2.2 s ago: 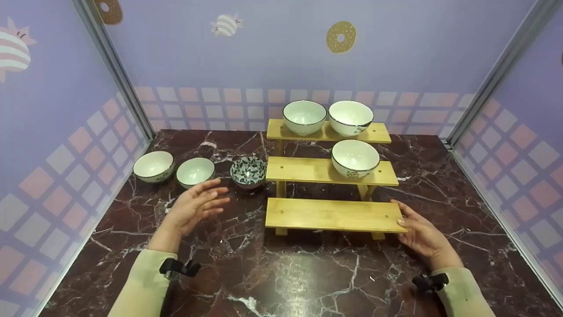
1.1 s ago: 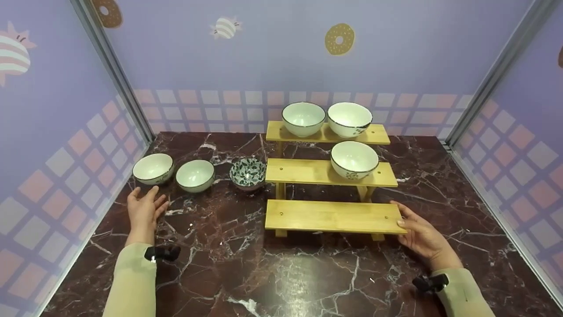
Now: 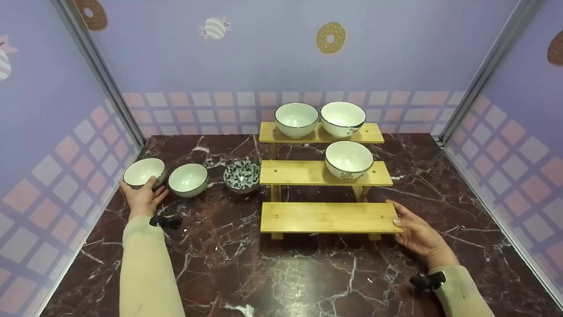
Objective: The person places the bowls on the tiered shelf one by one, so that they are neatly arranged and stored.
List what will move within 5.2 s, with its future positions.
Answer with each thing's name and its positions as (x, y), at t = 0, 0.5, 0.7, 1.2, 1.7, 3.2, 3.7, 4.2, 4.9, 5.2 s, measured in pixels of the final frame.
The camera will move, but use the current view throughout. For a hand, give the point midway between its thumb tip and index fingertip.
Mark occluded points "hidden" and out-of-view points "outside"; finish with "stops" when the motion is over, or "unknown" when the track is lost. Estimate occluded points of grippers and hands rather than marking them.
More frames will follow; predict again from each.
white bowl with dark rim: (144, 174) (145, 174) (144, 175) (140, 171) (150, 168) (213, 165) (251, 162) (275, 161) (297, 161) (299, 161)
left hand: (135, 176) (135, 177) (133, 178) (129, 173) (136, 169) (196, 161) (233, 155) (258, 153) (280, 154) (283, 153)

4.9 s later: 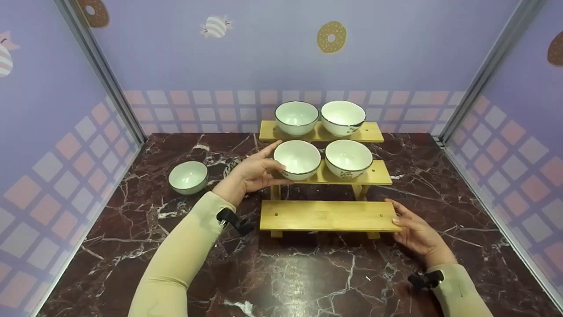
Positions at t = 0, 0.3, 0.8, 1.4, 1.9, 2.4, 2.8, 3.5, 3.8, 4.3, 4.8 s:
left hand: (280, 152) (282, 151) (281, 150) (276, 153) (252, 158) (220, 163) (198, 162) (152, 167) (148, 172) (165, 178) (172, 178)

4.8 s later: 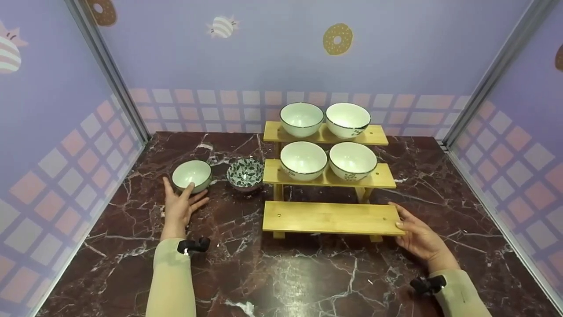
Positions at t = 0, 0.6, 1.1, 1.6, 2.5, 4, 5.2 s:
pale green-white bowl with dark rim: (192, 176) (193, 177) (196, 170) (201, 158) (255, 167) (357, 210) (358, 208)
left hand: (175, 176) (179, 176) (180, 168) (183, 156) (234, 161) (339, 196) (340, 195)

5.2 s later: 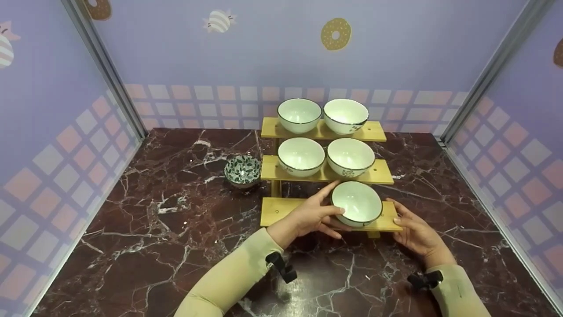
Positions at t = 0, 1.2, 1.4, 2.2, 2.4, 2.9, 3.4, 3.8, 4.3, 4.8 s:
left hand: (338, 191) (324, 196) (319, 198) (284, 204) (268, 198) (240, 185) (224, 177) (224, 169) stops

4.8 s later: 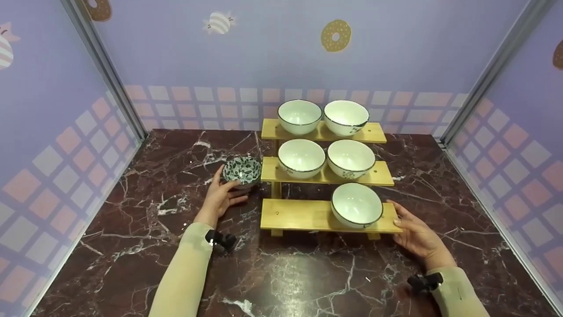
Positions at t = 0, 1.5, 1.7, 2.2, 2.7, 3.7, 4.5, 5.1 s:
dark leaf-patterned bowl: (242, 173) (224, 175) (231, 182) (256, 197) (286, 205) (305, 207) stops
left hand: (228, 169) (207, 173) (214, 178) (238, 191) (268, 196) (287, 198) (286, 198) (279, 198)

